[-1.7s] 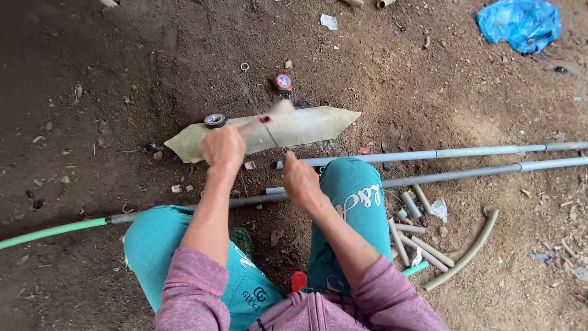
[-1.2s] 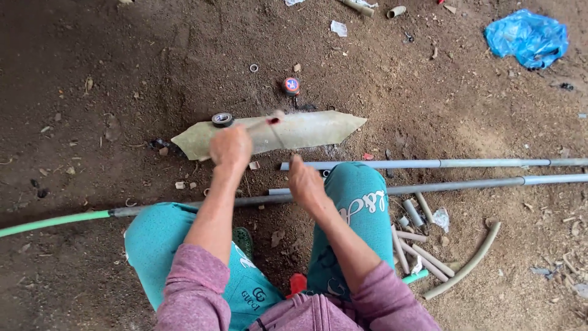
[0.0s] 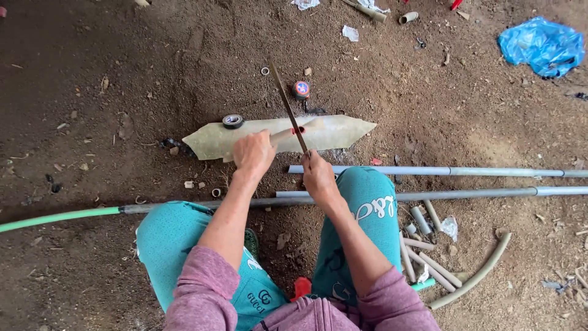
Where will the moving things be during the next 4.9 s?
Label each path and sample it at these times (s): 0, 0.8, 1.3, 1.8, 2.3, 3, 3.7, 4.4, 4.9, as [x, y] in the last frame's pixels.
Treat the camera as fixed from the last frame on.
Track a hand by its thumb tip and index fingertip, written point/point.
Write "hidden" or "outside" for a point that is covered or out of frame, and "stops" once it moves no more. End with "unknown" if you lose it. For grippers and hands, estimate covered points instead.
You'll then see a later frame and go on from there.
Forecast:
hacksaw blade: [290, 112] [302, 92] [289, 118] [291, 122] [297, 110] [300, 109] [301, 112] [320, 103] [289, 124]
beige plastic pipe with red inside: [278, 137] [267, 113] [269, 115] [272, 117] [284, 128] [287, 132] [289, 133] [272, 124] [266, 119]
left hand: [267, 141]/[266, 141] [264, 124]/[254, 114] [266, 129]/[261, 124] [263, 130]/[263, 125] [273, 133]/[276, 131] [281, 137]/[282, 143] [278, 141]/[278, 141] [269, 135]/[265, 130] [267, 132]/[261, 126]
right hand: [307, 157]/[305, 155] [315, 165]/[312, 160] [309, 174]/[312, 170] [308, 170]/[308, 174] [308, 158]/[307, 165] [307, 155]/[306, 163] [306, 157]/[301, 163] [325, 158]/[316, 163] [304, 179]/[299, 184]

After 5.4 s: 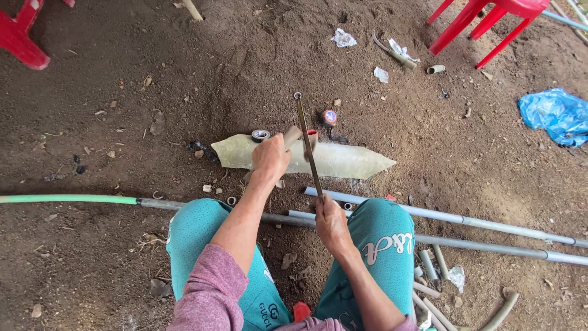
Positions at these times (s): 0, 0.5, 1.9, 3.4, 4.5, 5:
hacksaw blade: [309, 150] [321, 144] [316, 151] [318, 157] [316, 146] [315, 148]
beige plastic pipe with red inside: [288, 139] [303, 153] [294, 158] [300, 155] [297, 151] [301, 157]
left hand: [286, 153]/[281, 147] [301, 162]/[297, 155] [289, 161]/[285, 162] [293, 160]/[291, 160] [294, 157]/[289, 154] [295, 162]/[291, 162]
right hand: [316, 201]/[313, 207] [322, 187]/[314, 193] [328, 197]/[328, 199] [325, 192]/[325, 200] [322, 193]/[319, 198] [322, 192]/[320, 193]

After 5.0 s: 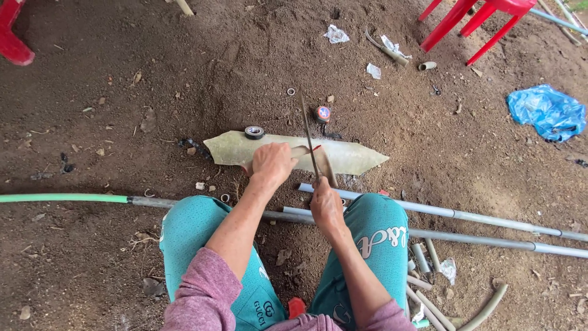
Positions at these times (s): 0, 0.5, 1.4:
hacksaw blade: [310, 143] [306, 150] [317, 163]
left hand: [290, 157]/[285, 157] [283, 152]/[282, 159] [307, 160]/[301, 164]

